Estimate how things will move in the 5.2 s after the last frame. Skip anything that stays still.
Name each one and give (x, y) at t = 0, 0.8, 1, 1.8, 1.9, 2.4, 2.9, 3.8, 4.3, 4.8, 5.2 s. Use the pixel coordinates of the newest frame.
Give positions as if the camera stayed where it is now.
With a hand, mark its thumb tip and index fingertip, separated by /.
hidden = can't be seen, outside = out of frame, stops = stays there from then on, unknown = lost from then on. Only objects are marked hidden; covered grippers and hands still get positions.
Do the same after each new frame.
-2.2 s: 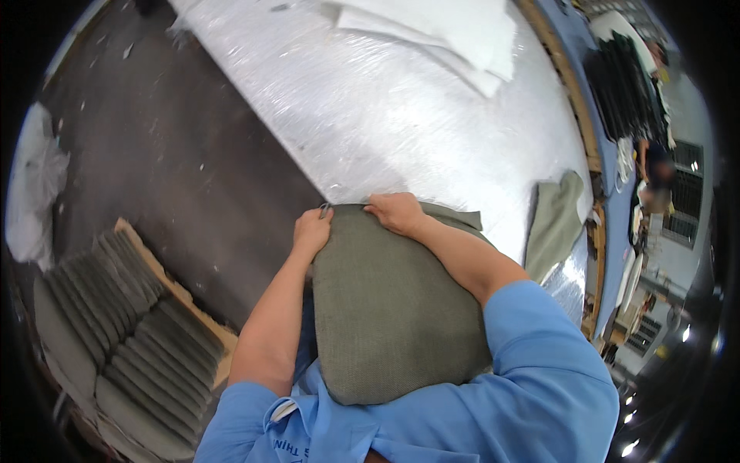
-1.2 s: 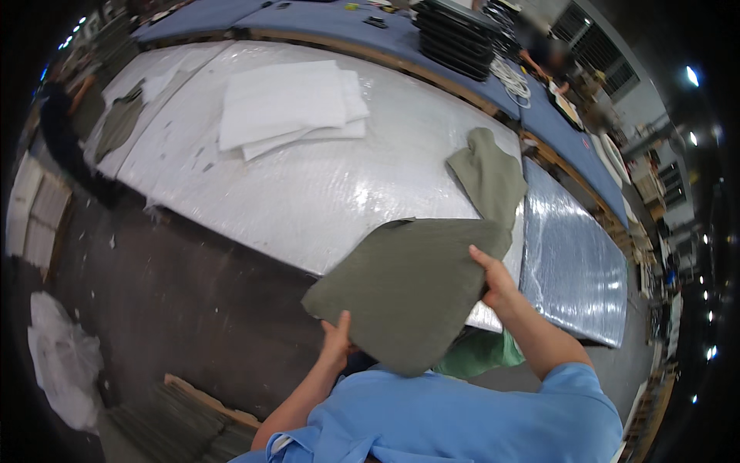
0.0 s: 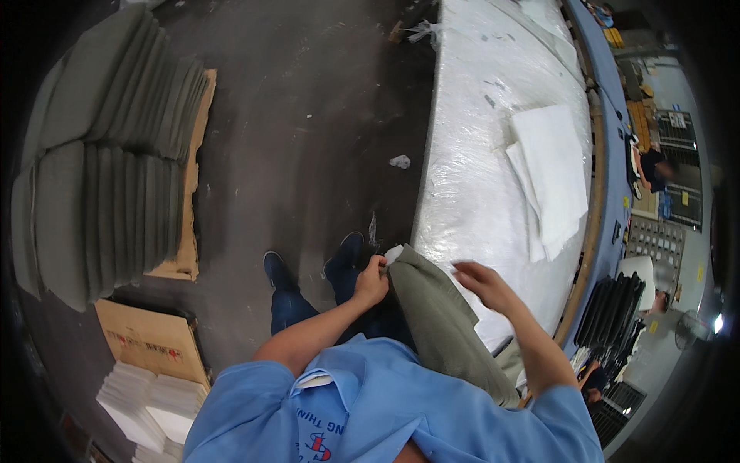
olive green seat cushion: (445, 324) (451, 321) (441, 322) (409, 342) (417, 343) (422, 343) (413, 333) (408, 338) (397, 329) (389, 327) (405, 333)
left hand: (389, 274)/(384, 260) (377, 264)/(382, 264) (368, 255)/(377, 262) (358, 243)/(373, 259) (357, 241)/(374, 256) (385, 265)/(415, 268) (401, 253)/(423, 258) (410, 298)/(415, 303) (412, 305)/(415, 311) (405, 297)/(408, 305) (418, 296)/(424, 303)
right hand: (459, 280)/(454, 269) (382, 245)/(400, 252) (380, 242)/(394, 247) (368, 239)/(381, 243) (381, 247)/(390, 246) (438, 262)/(440, 268) (449, 268)/(449, 276) (437, 305)/(431, 308) (440, 297)/(426, 312) (440, 289)/(423, 303) (443, 272)/(432, 284)

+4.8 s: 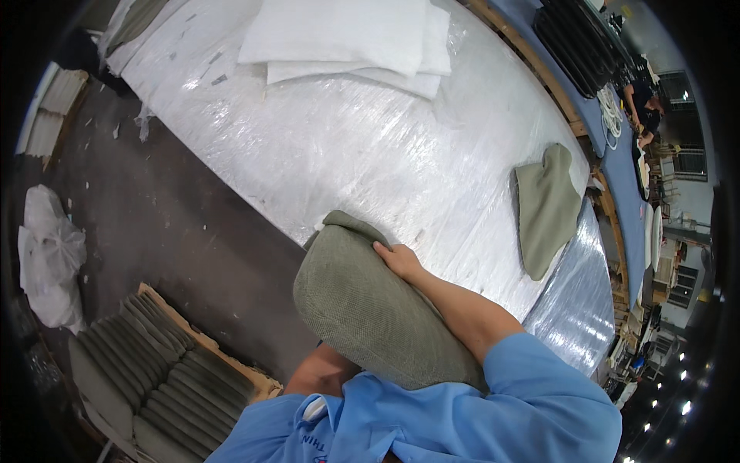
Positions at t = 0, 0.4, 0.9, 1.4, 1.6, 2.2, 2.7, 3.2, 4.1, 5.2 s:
olive green seat cushion: (376, 310) (394, 300) (411, 291) (395, 300) (394, 304) (391, 317) (372, 292) (446, 374) (336, 262) (316, 216)
left hand: (361, 275)/(376, 272) (371, 261)/(387, 256) (332, 272)/(348, 267) (307, 257)/(310, 261) (284, 272)/(295, 269) (281, 256)/(300, 260) (326, 140)/(320, 170) (416, 391)/(463, 355) (382, 317)/(393, 326) (347, 298)/(349, 294)
right hand: (376, 239)/(387, 256) (361, 223)/(373, 236) (327, 239)/(345, 237) (315, 231)/(322, 221) (396, 225)/(398, 211) (504, 309)/(479, 308) (439, 360)/(420, 341) (389, 337)/(388, 330) (348, 312)/(348, 301) (322, 282)/(324, 260)

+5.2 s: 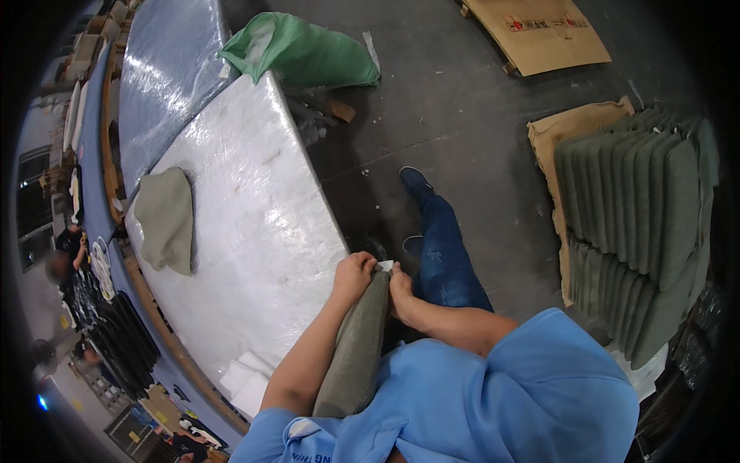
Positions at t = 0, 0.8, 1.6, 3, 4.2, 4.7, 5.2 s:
olive green seat cushion: (356, 345) (381, 354) (386, 356) (351, 363) (314, 381) (336, 341) (360, 344)
left hand: (373, 259)/(371, 258) (385, 242)/(382, 240) (389, 235)/(383, 236) (295, 431)/(312, 429) (268, 451)/(225, 406) (301, 428)/(288, 376) (352, 303)/(353, 271)
right hand: (396, 261)/(384, 272) (393, 254)/(396, 269) (394, 265)/(392, 268) (365, 275)/(370, 270) (388, 305)/(390, 280) (367, 320)/(372, 315) (400, 276)/(399, 283)

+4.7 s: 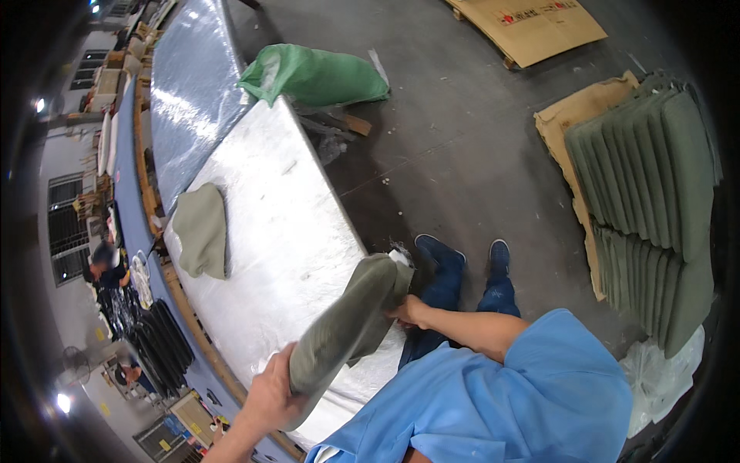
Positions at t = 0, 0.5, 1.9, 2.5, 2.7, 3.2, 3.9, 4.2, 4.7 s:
olive green seat cushion: (347, 324) (372, 331) (421, 354) (439, 357) (427, 350) (385, 342) (355, 355) (347, 344) (347, 377)
left hand: (298, 396)/(290, 342) (363, 289)/(364, 259) (416, 244)/(408, 255) (413, 227)/(406, 240) (407, 229)/(402, 242) (392, 240)/(388, 241) (348, 371)/(318, 321) (318, 370)/(277, 345) (360, 399)/(319, 388)
right hand: (383, 311)/(390, 308) (414, 268)/(413, 274) (423, 265)/(430, 270) (419, 254)/(422, 257) (417, 256)/(422, 260) (411, 249)/(418, 258) (425, 241)/(424, 244) (414, 263)/(408, 264) (354, 306)/(355, 311)

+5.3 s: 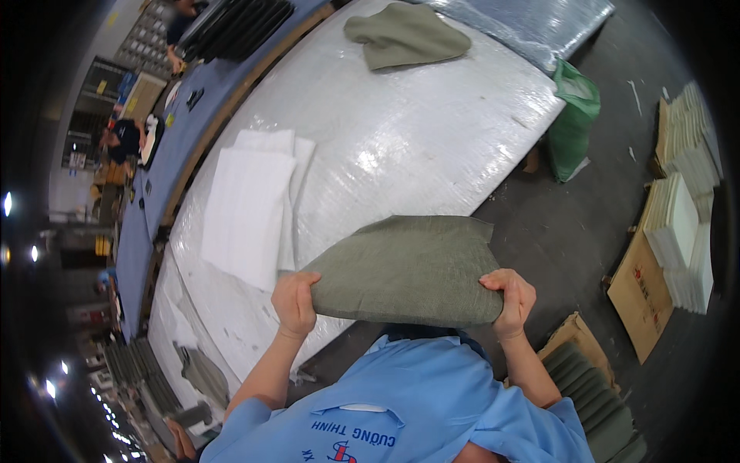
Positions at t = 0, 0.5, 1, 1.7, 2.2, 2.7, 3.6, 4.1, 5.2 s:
olive green seat cushion: (407, 272) (405, 289) (401, 295) (368, 193) (378, 177) (341, 147) (369, 198) (395, 212) (436, 208)
left hand: (303, 281)/(313, 276) (332, 298)/(320, 288) (340, 264)/(342, 281) (320, 177)/(330, 164) (371, 180)/(366, 173) (422, 196)/(363, 186) (390, 256)/(351, 235) (380, 294)/(379, 278) (387, 280)/(403, 286)
right hand: (509, 281)/(490, 284) (486, 294)/(504, 281) (481, 258)/(498, 278) (374, 142)/(368, 137) (371, 133)/(363, 127) (374, 171)/(350, 168) (360, 126)/(355, 123) (384, 125)/(386, 112) (391, 136)/(413, 141)

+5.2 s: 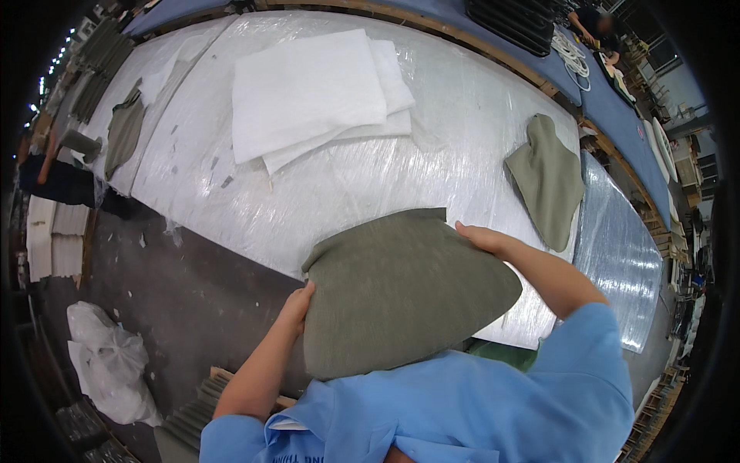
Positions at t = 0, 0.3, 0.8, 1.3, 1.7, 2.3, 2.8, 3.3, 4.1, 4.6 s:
olive green seat cushion: (402, 295) (399, 295) (404, 297) (402, 299) (402, 288) (355, 233) (362, 237) (360, 231) (356, 215) (350, 213)
left hand: (315, 280)/(316, 291) (337, 324)/(322, 319) (338, 275)/(327, 294) (321, 263)/(315, 278) (314, 313)/(340, 306) (381, 286)/(324, 241) (344, 151)/(326, 140) (322, 108)/(308, 108) (303, 101)/(306, 88) (279, 88)/(288, 98)
right hand: (456, 226)/(457, 242) (477, 281)/(490, 266) (439, 250)/(468, 249) (425, 225)/(453, 230) (432, 221)/(448, 233) (363, 199)/(344, 204) (370, 184)/(365, 163) (333, 110)/(332, 84) (343, 87)/(327, 92) (319, 82)/(299, 101)

